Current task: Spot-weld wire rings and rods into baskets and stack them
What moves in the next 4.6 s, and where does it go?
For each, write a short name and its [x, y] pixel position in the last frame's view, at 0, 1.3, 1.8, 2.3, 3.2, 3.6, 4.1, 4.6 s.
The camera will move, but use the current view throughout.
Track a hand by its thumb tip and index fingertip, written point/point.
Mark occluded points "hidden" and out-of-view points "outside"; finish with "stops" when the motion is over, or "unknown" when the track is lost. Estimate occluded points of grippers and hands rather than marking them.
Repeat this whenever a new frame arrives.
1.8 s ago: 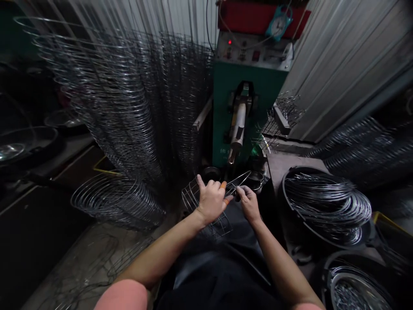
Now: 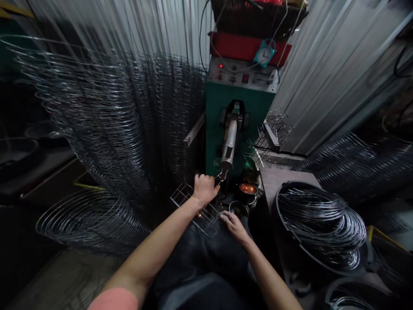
wire basket with arched handle: [199, 209] [200, 231] [198, 227] [199, 222] [196, 232] [201, 229] [200, 215] [201, 213]
left hand: [218, 185]/[212, 184] [188, 270]/[184, 234] [188, 233]/[186, 228] [189, 232]/[185, 219] [192, 227]/[176, 203] [223, 211]/[220, 205] [221, 197]/[219, 191] [221, 188]/[217, 186]
right hand: [220, 215]/[218, 220] [326, 283]/[323, 279] outside [310, 267]/[305, 263] [227, 205]/[226, 212] [229, 200]/[228, 206] [227, 187]/[226, 194] [227, 181]/[226, 186]

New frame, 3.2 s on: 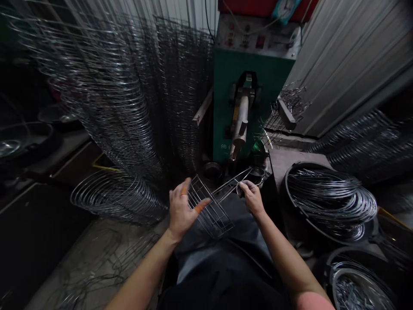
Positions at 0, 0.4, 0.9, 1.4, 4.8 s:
wire basket with arched handle: [212, 205] [215, 203] [214, 191] [215, 190] hidden
left hand: [209, 200]/[192, 179] [236, 188]/[233, 182] [234, 175]/[231, 170] [234, 167]/[229, 166] [50, 186]/[40, 183]
right hand: [240, 182]/[239, 189] [242, 178]/[240, 184] [239, 166]/[238, 173] [239, 160]/[238, 166] [231, 200]/[232, 194]

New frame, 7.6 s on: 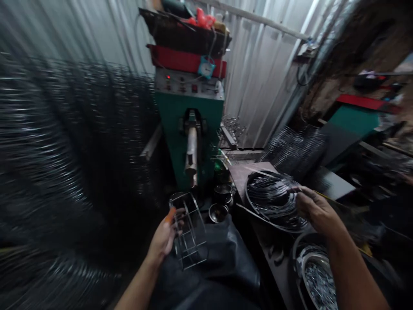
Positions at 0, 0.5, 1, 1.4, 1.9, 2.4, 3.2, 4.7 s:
curved wire grid basket: [188, 229] [161, 241] [153, 248] [145, 254] [169, 223] [177, 211] [179, 207] [179, 205]
U-shaped wire rod: [268, 215] [191, 220] [180, 244] [193, 209] [199, 191] [200, 191] [198, 185] [203, 187]
left hand: [176, 210]/[182, 211] [164, 219]/[165, 220] [167, 240]/[166, 240] [166, 246]/[161, 245] [166, 212]/[161, 209] [175, 198]/[170, 196] [177, 192]/[172, 191] [178, 189]/[176, 185]
right hand: [295, 193]/[287, 190] [211, 221]/[208, 223] [181, 244]/[177, 246] [206, 203]/[202, 201] [212, 187]/[208, 186] [207, 188]/[204, 189] [206, 183]/[204, 184] [202, 200]/[196, 200]

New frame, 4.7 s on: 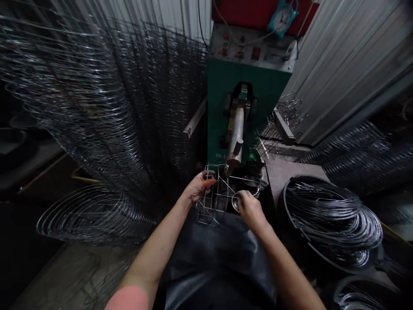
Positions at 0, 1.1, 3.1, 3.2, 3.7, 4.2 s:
curved wire grid basket: [214, 195] [213, 190] [212, 233] [213, 233] [209, 222] [212, 216]
U-shaped wire rod: [241, 183] [238, 178] [254, 220] [252, 219] [242, 212] [240, 206]
left hand: [216, 179]/[213, 173] [216, 174]/[213, 167] [185, 210]/[204, 215] [185, 213]/[198, 214] [211, 227]/[200, 212] [215, 212]/[205, 197]
right hand: [237, 197]/[231, 195] [243, 181]/[240, 181] [230, 261]/[222, 261] [231, 246]/[226, 250] [217, 236]/[214, 237] [249, 207]/[249, 200]

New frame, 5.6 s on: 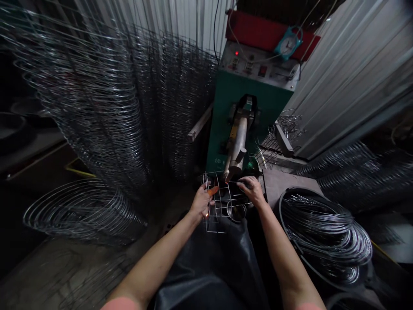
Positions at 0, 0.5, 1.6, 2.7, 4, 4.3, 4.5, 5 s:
curved wire grid basket: [217, 202] [217, 197] [217, 193] [207, 303] [209, 285] [210, 276] [210, 275] [208, 272]
U-shaped wire rod: [239, 187] [237, 187] [236, 187] [216, 233] [220, 203] [220, 201] [220, 202] [217, 202]
left hand: [220, 187]/[211, 182] [217, 184]/[209, 179] [217, 177]/[208, 175] [169, 218]/[168, 189] [215, 192]/[224, 184] [215, 192]/[223, 184] [214, 190]/[223, 182] [213, 187]/[222, 182]
right hand: [238, 183]/[239, 182] [236, 186]/[239, 188] [232, 180]/[235, 182] [236, 237]/[237, 228] [243, 195]/[236, 185] [240, 193]/[233, 184] [241, 192]/[233, 184] [238, 190]/[232, 185]

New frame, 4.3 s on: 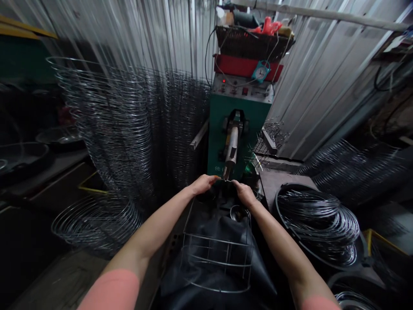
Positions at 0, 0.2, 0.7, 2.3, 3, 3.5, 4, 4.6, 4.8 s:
curved wire grid basket: [217, 260] [217, 260] [215, 258] [217, 259] [214, 279] [209, 238] [202, 236] [203, 236] [201, 231]
U-shaped wire rod: [221, 196] [221, 198] [218, 198] [220, 195] [219, 202] [228, 203] [224, 204] [223, 200] [228, 196]
left hand: [215, 188]/[222, 181] [214, 187]/[221, 180] [213, 185]/[221, 180] [188, 254]/[196, 256] [183, 266]/[185, 262] [198, 239]/[193, 231] [193, 238]/[189, 229] [210, 219]/[197, 198] [225, 210]/[220, 200]
right hand: [237, 188]/[231, 182] [238, 188]/[231, 182] [235, 186]/[230, 183] outside outside [270, 219]/[267, 224] [233, 200]/[232, 207] [228, 201]/[228, 209] [230, 199]/[230, 207]

